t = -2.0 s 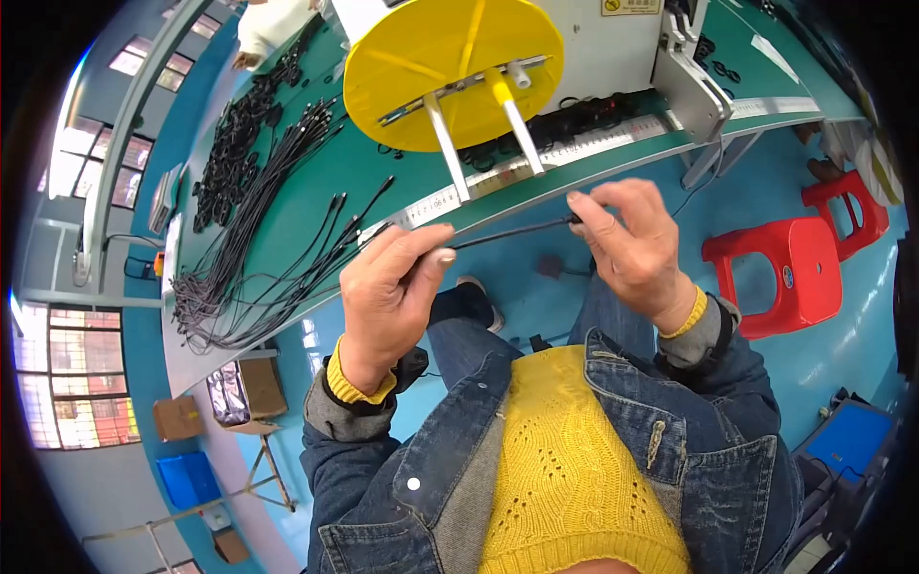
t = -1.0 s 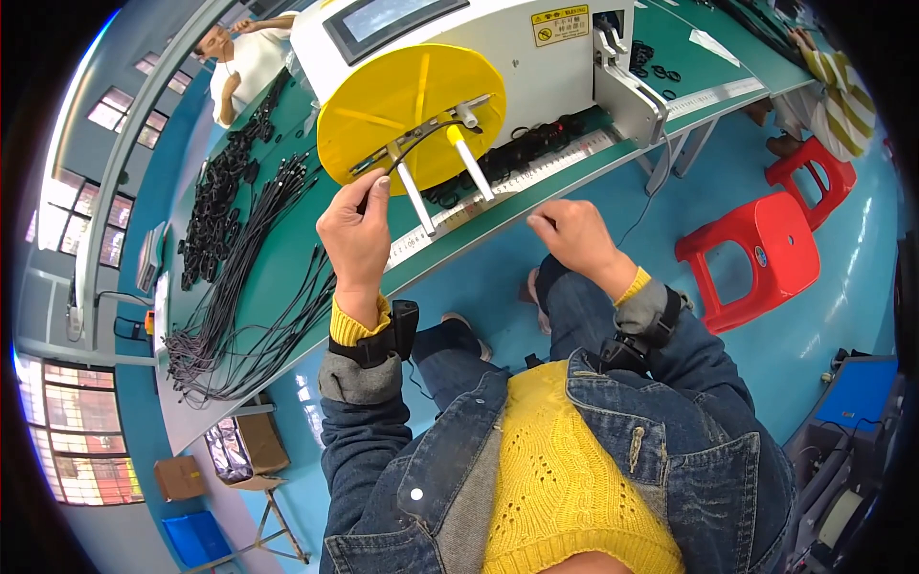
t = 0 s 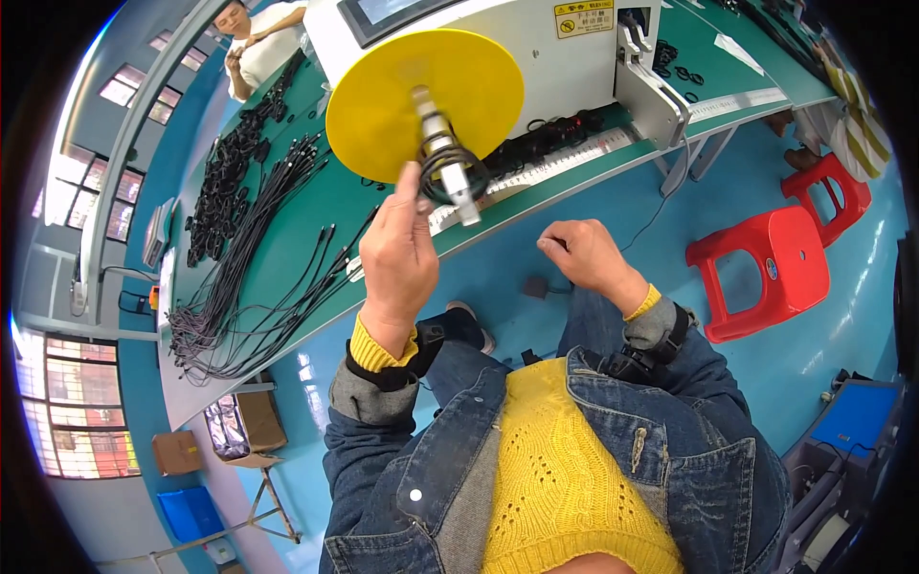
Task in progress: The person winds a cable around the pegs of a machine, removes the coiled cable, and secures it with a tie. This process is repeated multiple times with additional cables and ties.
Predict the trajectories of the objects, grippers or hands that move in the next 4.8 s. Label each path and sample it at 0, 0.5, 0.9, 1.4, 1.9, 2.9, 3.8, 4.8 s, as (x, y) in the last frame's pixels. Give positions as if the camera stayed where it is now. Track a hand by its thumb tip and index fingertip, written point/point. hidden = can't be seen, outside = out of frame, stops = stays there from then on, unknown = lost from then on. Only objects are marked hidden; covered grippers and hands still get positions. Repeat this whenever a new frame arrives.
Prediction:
black cable: (452, 172) (492, 143) (470, 147) (485, 129) (480, 134) (508, 289) (522, 309) (495, 246)
left hand: (421, 200)/(413, 169) (502, 175)/(495, 135) (468, 182)/(456, 169) (499, 155)/(449, 102) (483, 155)/(448, 127) (489, 255)/(510, 268) (543, 327)/(535, 329) (526, 243)/(525, 245)
right hand: (544, 242)/(547, 241) (501, 175)/(510, 193) (517, 173)/(533, 179) (525, 160)/(532, 120) (493, 167)/(498, 99) (515, 276)/(517, 261) (528, 309)/(526, 293) (563, 186)/(560, 192)

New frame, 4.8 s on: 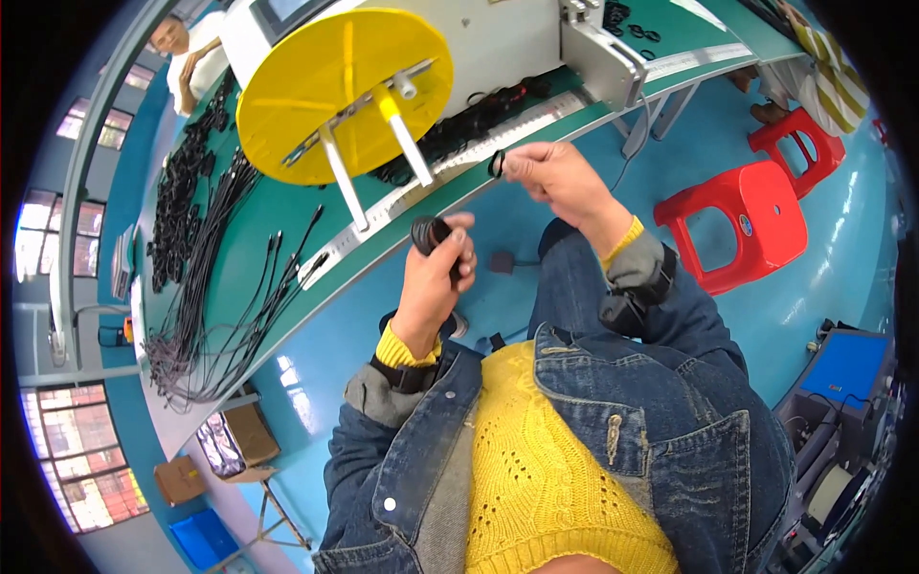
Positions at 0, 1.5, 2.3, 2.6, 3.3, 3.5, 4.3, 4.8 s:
black cable: (432, 240) (394, 290) (349, 302) (384, 289) (397, 290) (421, 290) (428, 294) (437, 310)
black elastic tie: (497, 164) (415, 275) (371, 288) (410, 280) (437, 282) (441, 264) (431, 289) hidden
black elastic tie: (497, 164) (440, 248) (406, 211) stops
left hand: (467, 232)/(467, 234) (402, 276)/(414, 281) (363, 292)/(373, 295) (407, 281)/(412, 283) (417, 284)/(420, 288) (447, 299)/(446, 301) (396, 265)/(442, 265) (412, 269)/(453, 265)
right hand: (504, 162)/(502, 169) (422, 251)/(424, 260) (395, 232)/(389, 233) (427, 261)/(422, 264) (443, 288)/(434, 289) (439, 281)/(435, 269) (442, 322)/(416, 237) (443, 332)/(414, 275)

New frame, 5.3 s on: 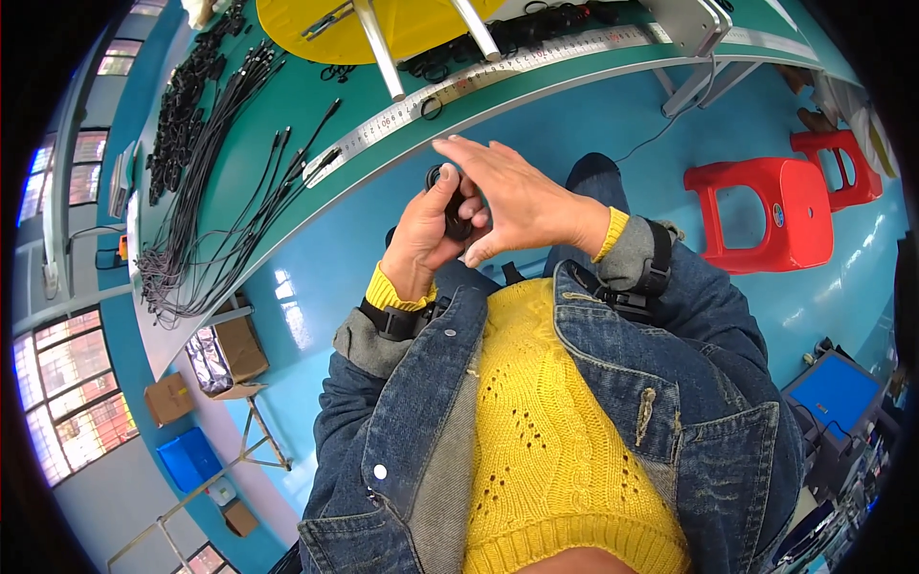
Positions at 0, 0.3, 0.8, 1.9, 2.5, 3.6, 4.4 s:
black cable: (451, 202) (462, 212) (442, 208) (402, 229) (390, 243) hidden hidden
left hand: (400, 183)/(467, 183) (432, 167)/(483, 163) (411, 186)/(468, 183) (409, 218)/(425, 227) (393, 229)/(420, 240) (202, 276)/(200, 272) (186, 320)/(186, 314)
right hand: (473, 256)/(441, 146) (466, 244)/(438, 170) (468, 262)/(438, 152) (454, 249)/(437, 171) (399, 193)/(393, 200) (446, 273)/(449, 259) (252, 319)/(245, 302)

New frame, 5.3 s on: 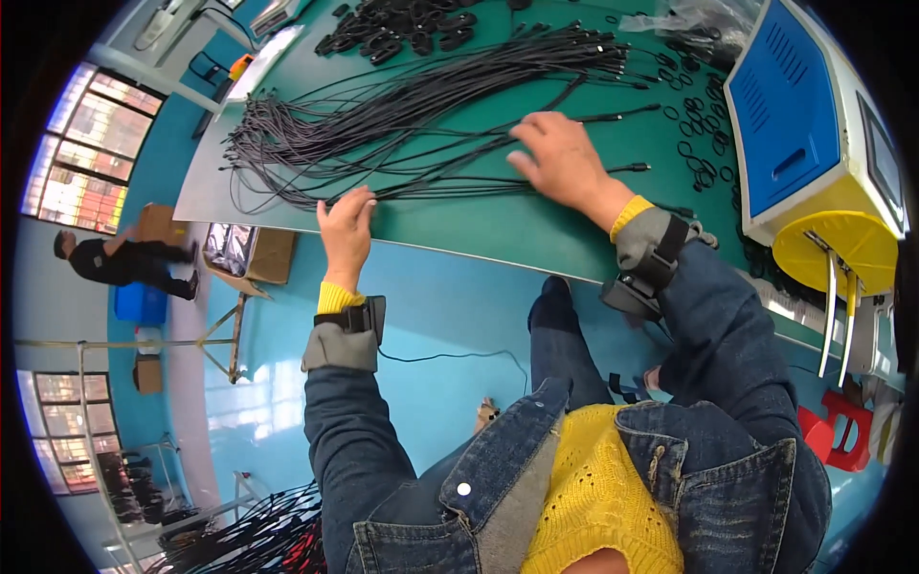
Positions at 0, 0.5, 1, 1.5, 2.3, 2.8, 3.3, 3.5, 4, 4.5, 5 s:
black cable: (416, 195) (454, 324) (680, 402) (792, 340) (822, 217) (811, 208) (815, 246) (820, 255) (820, 280) (821, 271) (818, 279)
left hand: (369, 200)/(370, 192) (423, 343)/(407, 317) (734, 498)/(737, 494) (863, 440)/(872, 427) (889, 328)/(886, 317) (869, 320)/(869, 306) (870, 360)/(877, 347) (872, 371)/(881, 357) (876, 389)/(887, 373) (879, 386)/(893, 345) (884, 385)/(896, 359)
right hand: (518, 160)/(517, 134) (619, 374)/(626, 373) (799, 447)/(808, 443) unknown

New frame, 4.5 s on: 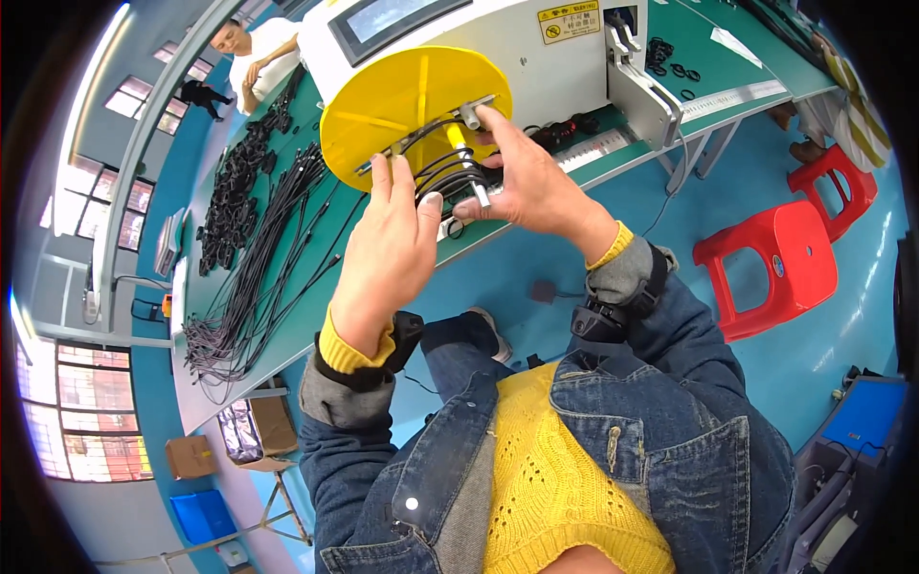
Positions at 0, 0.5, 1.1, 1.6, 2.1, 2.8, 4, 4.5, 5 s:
black cable: (448, 172) (451, 174) (503, 288) (509, 336) (511, 317) (501, 333) (443, 299) (486, 308) (478, 315)
black elastic tie: (454, 228) (454, 228) (454, 228) (454, 228) (454, 228) (454, 228) (486, 298) (512, 297) (489, 315)
left hand: (430, 205)/(396, 166) (437, 193)/(420, 157) (506, 310)/(482, 288) (522, 316)/(529, 330) (529, 323)/(528, 331) (514, 336)/(518, 352) (467, 301)/(468, 303) (507, 324)/(503, 328) (496, 331)/(505, 322)
right hand: (455, 210)/(483, 107) (446, 208)/(466, 141) (505, 281)/(509, 258) (510, 315)/(512, 300) (514, 323)/(512, 315) (507, 325)/(502, 323) (473, 301)/(477, 310) (501, 304)/(485, 281) (505, 309)/(508, 296)

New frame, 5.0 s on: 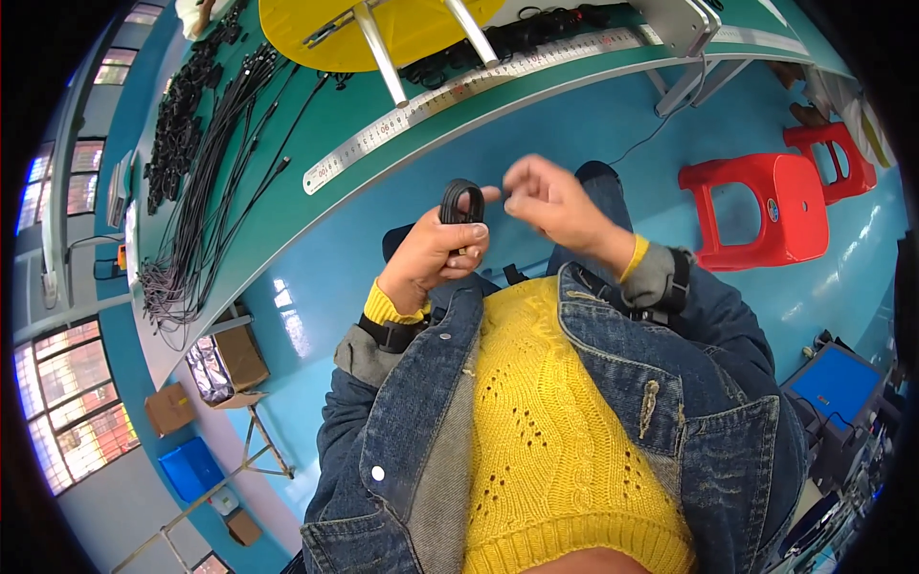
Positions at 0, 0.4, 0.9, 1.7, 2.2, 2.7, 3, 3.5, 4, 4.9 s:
black cable: (461, 210) (491, 204) (480, 189) (482, 232) (450, 273) (157, 197) hidden hidden hidden hidden
black cable: (264, 172) (264, 172) (264, 172) (264, 172) (264, 172) (264, 172) (237, 172) (138, 170) (392, 107) outside
black elastic tie: (465, 215) (487, 205) (477, 190) (478, 234) hidden hidden hidden hidden hidden hidden
left hand: (486, 231)/(497, 219) (483, 211)/(495, 200) (476, 204)/(475, 196) (485, 229)/(506, 237) (477, 294)/(472, 282) (163, 242)/(176, 235) (245, 161)/(237, 158) (172, 184)/(164, 171) (384, 134)/(385, 100) (330, 19)/(329, 16)
right hand: (499, 201)/(502, 184) (511, 185)/(507, 177) (506, 187)/(506, 170) (492, 217)/(481, 203) (430, 266)/(445, 249) (441, 295)/(457, 284) (441, 273)/(457, 261) (457, 215)/(457, 178) (539, 94)/(528, 41) (565, 86)/(570, 87)

